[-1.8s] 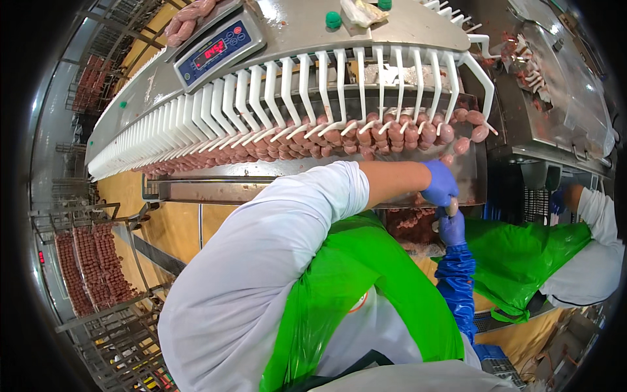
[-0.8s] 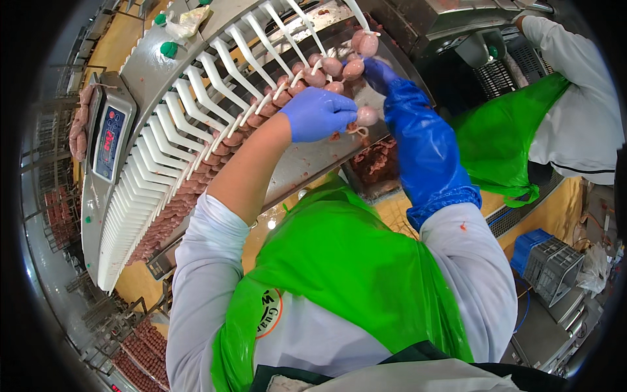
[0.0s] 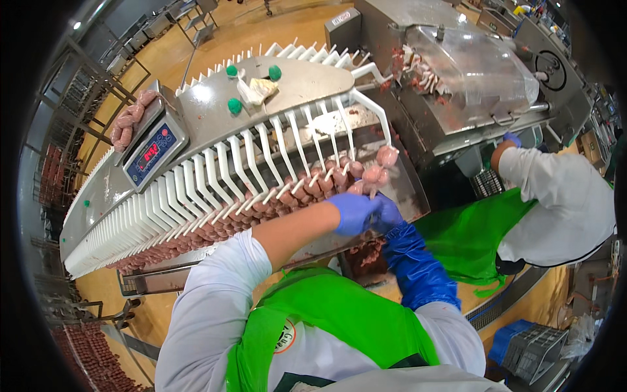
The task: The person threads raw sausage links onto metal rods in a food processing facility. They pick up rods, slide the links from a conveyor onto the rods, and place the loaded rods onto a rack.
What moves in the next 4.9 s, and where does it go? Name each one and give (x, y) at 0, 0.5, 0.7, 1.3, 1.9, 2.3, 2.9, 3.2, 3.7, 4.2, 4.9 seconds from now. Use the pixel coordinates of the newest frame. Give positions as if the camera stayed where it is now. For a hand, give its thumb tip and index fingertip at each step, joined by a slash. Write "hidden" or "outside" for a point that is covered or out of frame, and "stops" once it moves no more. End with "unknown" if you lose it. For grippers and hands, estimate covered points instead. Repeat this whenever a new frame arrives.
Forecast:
long metal rod: (196, 264) (196, 264) (196, 264) (171, 266) (150, 268) (137, 302) (135, 284) (125, 276) (122, 263) (140, 249) hidden
long chain of sausage links: (250, 216) (244, 220) (149, 252) stops
left hand: (367, 224)/(373, 210) (361, 235)/(367, 228) (326, 254)/(333, 247) (188, 337)/(184, 334) (144, 307)/(145, 302) (116, 302)/(121, 300) (95, 287)/(100, 286) (86, 287)/(91, 286) (94, 273)/(98, 272) (102, 263)/(104, 261) (114, 253)/(119, 248)
right hand: (375, 195)/(361, 191) (391, 195)/(387, 186) (402, 197)/(400, 189) (237, 250)/(234, 244) (198, 264)/(199, 259) (150, 289)/(151, 284) (137, 276)/(140, 271) (119, 270)/(119, 269) (121, 269)/(122, 266) (153, 289)/(157, 285) (167, 245)/(169, 237)

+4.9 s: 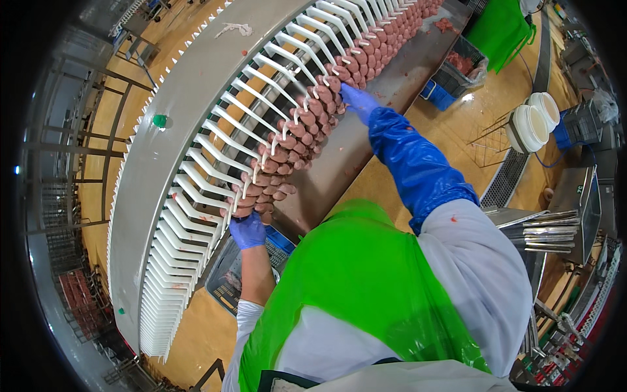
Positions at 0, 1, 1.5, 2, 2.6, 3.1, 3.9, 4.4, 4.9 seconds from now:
long metal rod: hidden hidden hidden hidden hidden (349, 95) (313, 122) (361, 209) (347, 312)
long chain of sausage links: (328, 98) (328, 98) (328, 98) (328, 98) (328, 98) (346, 94) (313, 122) (361, 210) (349, 310)
left hand: (227, 212)/(232, 199) (237, 204)/(246, 188) (231, 220)/(238, 212) (229, 223)/(237, 215) (229, 226)/(234, 219) (232, 228)/(238, 221) (204, 270)/(207, 260) (263, 350)/(259, 333) outside/(343, 391)
right hand: (341, 90)/(333, 87) (338, 71)/(334, 65) (354, 96)/(345, 104) (409, 12)/(405, 13) (418, 4)/(407, 3) (432, 5)/(426, 6) (427, 5)/outside (442, 22)/(436, 13) (338, 85)/(328, 83)

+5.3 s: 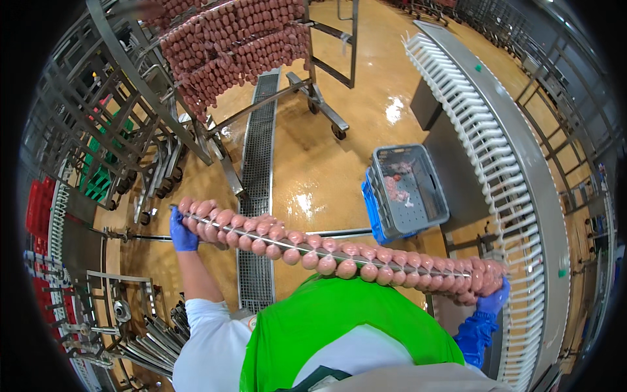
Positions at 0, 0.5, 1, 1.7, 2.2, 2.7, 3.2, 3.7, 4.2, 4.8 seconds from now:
long metal rod: (335, 256) (292, 172) (270, 129) (248, 64) (259, 67) (257, 68) (248, 64) (242, 64) (242, 64) hidden
long chain of sausage links: (335, 258) (292, 176) (273, 134) (251, 68) (260, 74) (258, 74) (252, 72) stops
left hand: (177, 204)/(186, 211) (160, 251)/(166, 247) (197, 226)/(201, 227) (181, 107)/(183, 105) (175, 107)/(181, 107) (178, 112)/(177, 115) (205, 93)/(197, 91) (251, 74)/(243, 63) (275, 256)/(280, 266) (360, 279)/(365, 282)
right hand: (480, 284)/(495, 275) (382, 121)/(378, 119) (324, 73)/(323, 71) (335, 30)/(337, 27) (322, 45)/(321, 44) (327, 41)/(332, 45) (324, 37)/(325, 32) (278, 66)/(273, 64) (321, 107)/(318, 111) (235, 184)/(233, 187)

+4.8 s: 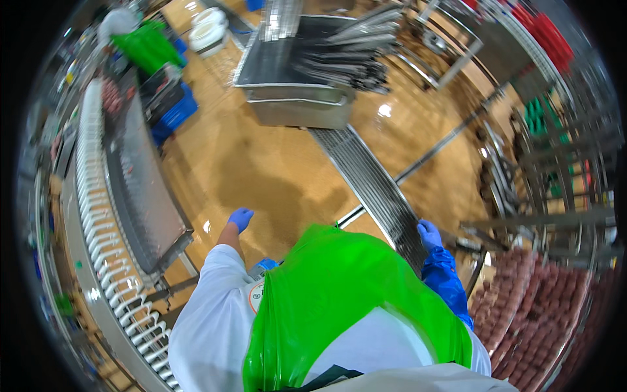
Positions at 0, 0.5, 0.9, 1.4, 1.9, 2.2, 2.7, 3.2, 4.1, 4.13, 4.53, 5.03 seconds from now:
long metal rod: hidden hidden hidden hidden hidden (303, 40) (271, 9) (197, 16) (140, 175) (141, 177) (142, 195) (122, 161)
left hand: (252, 213)/(249, 213) (242, 213)/(239, 216) (223, 233)/(223, 236) (190, 229)/(192, 232) (186, 224)/(189, 229) (176, 197)/(174, 210) (185, 143)/(181, 151) (167, 83)/(160, 78) (167, 213)/(170, 224) (169, 215)/(172, 226) (158, 215)/(153, 227) (130, 166)/(127, 171)
right hand: (419, 226)/(420, 222) (400, 199)/(401, 201) (312, 113)/(312, 113) (301, 91)/(300, 97) (301, 29)/(299, 34) (309, 34)/(307, 38) (279, 3)/(270, 11) outside (184, 78)/(190, 80) (187, 75)/(192, 77) (155, 71)/(159, 72) (145, 81)/(148, 83)

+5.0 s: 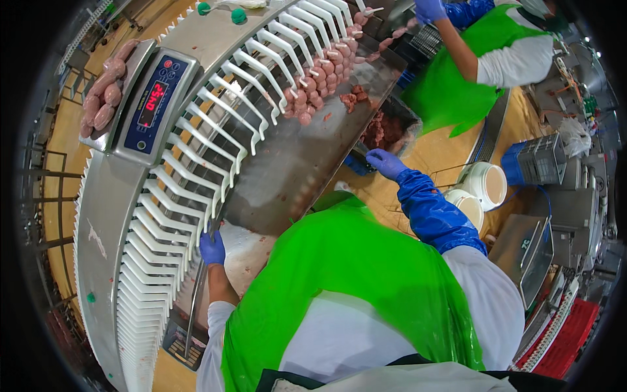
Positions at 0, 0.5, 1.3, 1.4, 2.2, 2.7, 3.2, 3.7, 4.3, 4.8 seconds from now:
long metal rod: (206, 255) (214, 236) stops
long chain of sausage links: (321, 78) (321, 78) (321, 78) (321, 78) (321, 78) (321, 78) (321, 78) (321, 78) (321, 78) (336, 66)
left hand: (215, 232)/(206, 225) (239, 251)/(232, 247) (265, 263)/(260, 261) (260, 261)/(256, 259) (257, 252)/(253, 250) (262, 249)/(259, 247) (267, 243)/(263, 242) (270, 243)/(266, 243) (278, 229)/(273, 228) (278, 232)/(273, 231)
right hand: (367, 158)/(367, 155) (363, 72)/(360, 66) (355, 112)/(348, 103) (358, 114)/(352, 107) (371, 112)/(365, 107) (376, 114)/(370, 111) (381, 110)/(374, 105) (378, 103)/(371, 98) (356, 87)/(348, 81) (335, 78)/(331, 69)

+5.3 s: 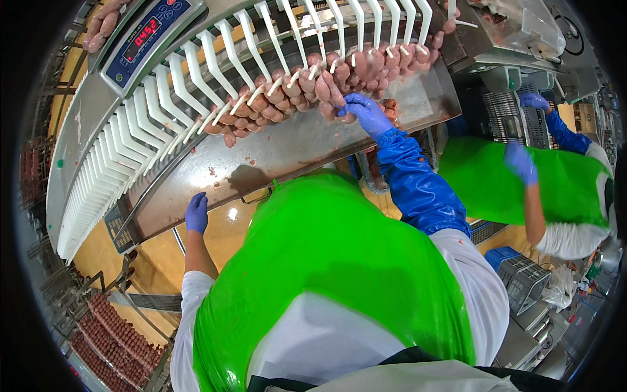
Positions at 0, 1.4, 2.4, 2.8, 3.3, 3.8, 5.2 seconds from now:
short string of sausage links: (102, 24) (102, 24) outside (75, 51) (168, 147) (194, 124) (189, 165)
left hand: (204, 199)/(203, 194) (211, 186)/(209, 182) outside unknown
right hand: (345, 105)/(339, 106) (379, 91)/(376, 87) (394, 119)/(404, 107) (412, 94)/(412, 84) (203, 183)/(180, 165) (114, 192)/(123, 200) (210, 218)/(209, 207)

